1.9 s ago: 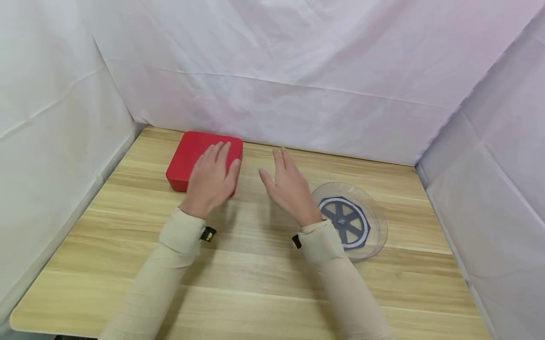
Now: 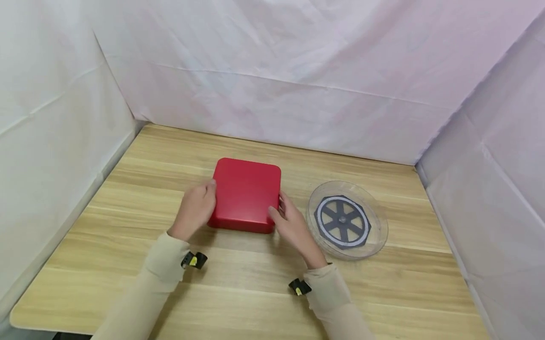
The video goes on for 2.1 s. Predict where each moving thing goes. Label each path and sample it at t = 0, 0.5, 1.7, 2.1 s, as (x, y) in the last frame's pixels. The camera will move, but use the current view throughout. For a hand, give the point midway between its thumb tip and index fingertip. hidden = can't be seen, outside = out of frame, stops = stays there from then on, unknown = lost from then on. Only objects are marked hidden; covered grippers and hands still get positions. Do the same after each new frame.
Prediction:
red square lid: (246, 190) (260, 208) stops
red square box: (244, 224) (257, 244) stops
left hand: (213, 189) (228, 209) (234, 201) (235, 202)
right hand: (273, 198) (292, 214) (287, 203) (287, 204)

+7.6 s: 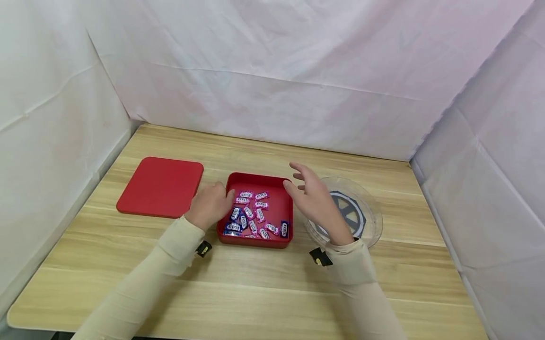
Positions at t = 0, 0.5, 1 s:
right hand: (287, 172) (293, 180) (283, 183)

